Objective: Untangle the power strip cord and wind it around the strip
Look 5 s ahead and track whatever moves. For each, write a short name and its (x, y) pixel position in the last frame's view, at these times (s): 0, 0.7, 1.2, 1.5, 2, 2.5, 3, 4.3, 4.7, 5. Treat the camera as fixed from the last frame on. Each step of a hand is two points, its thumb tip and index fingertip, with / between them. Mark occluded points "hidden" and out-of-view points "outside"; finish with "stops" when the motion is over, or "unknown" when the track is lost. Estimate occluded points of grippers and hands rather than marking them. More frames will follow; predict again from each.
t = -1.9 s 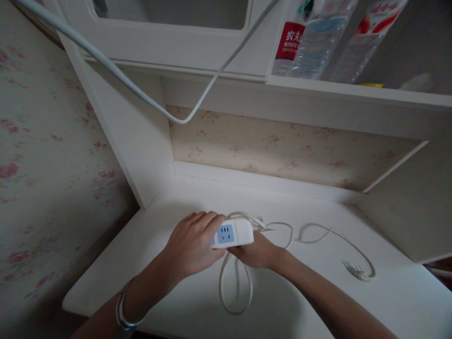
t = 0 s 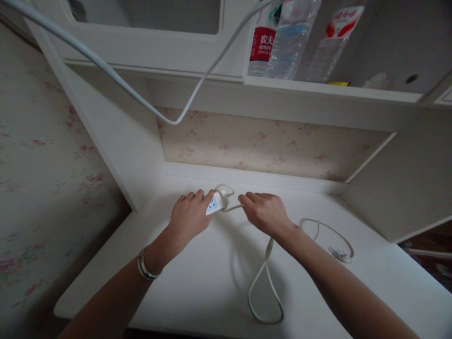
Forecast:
white power strip with cord: (212, 204) (229, 240) (206, 197) (207, 214) (228, 250) (214, 212) (201, 203) (230, 236) (216, 213) (229, 231)
left hand: (206, 211)/(214, 193) (224, 250)/(233, 223) (204, 203)/(204, 189) (204, 221)/(210, 205) (224, 261)/(234, 238) (218, 228)/(213, 196) (201, 212)/(201, 192) (229, 247)/(230, 223) (214, 222)/(215, 207) (224, 242)/(225, 229)
right hand: (245, 203)/(242, 206) (224, 201)/(223, 203) (231, 243)/(231, 239) (251, 209)/(247, 211) (236, 198)/(232, 199) unknown

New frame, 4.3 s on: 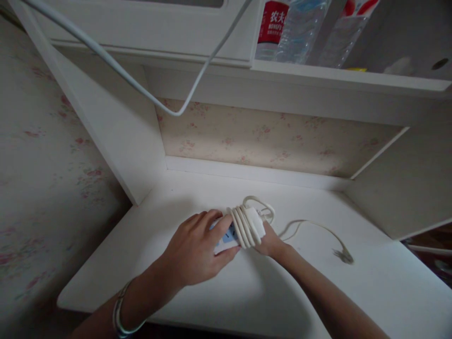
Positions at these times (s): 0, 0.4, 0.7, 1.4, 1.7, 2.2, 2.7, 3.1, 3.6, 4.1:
white power strip with cord: (232, 233) (218, 209) (232, 228) (231, 224) (220, 208) (242, 262) (243, 231) (228, 211) (257, 261) (239, 222)
left hand: (232, 245)/(233, 220) (216, 219)/(217, 204) (227, 238)/(227, 226) (223, 234)/(226, 214) (212, 216)/(215, 206) (233, 271)/(241, 248) (232, 241)/(235, 219) (218, 219)/(221, 210) (244, 273)/(250, 251) (230, 232)/(231, 210)
right hand: (238, 231)/(243, 237) (242, 248)/(251, 252) (247, 236)/(261, 242) unknown

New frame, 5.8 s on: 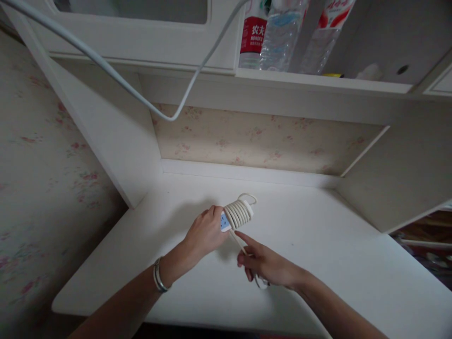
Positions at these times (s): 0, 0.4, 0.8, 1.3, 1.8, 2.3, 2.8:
white power strip with cord: (232, 218) (238, 228) (246, 252) (250, 264) (246, 258) (235, 227) (250, 233)
left hand: (225, 225)/(223, 216) (232, 240)/(232, 230) (236, 258)/(240, 245) (236, 269)/(242, 256) (237, 267)/(244, 240) (234, 239)/(225, 216) (250, 250)/(240, 224)
right hand: (239, 258)/(232, 243) (247, 266)/(244, 257) (239, 234)/(247, 242) (244, 243)/(242, 238) (243, 236)/(241, 241) (252, 241)/(252, 234) (253, 240)/(249, 230)

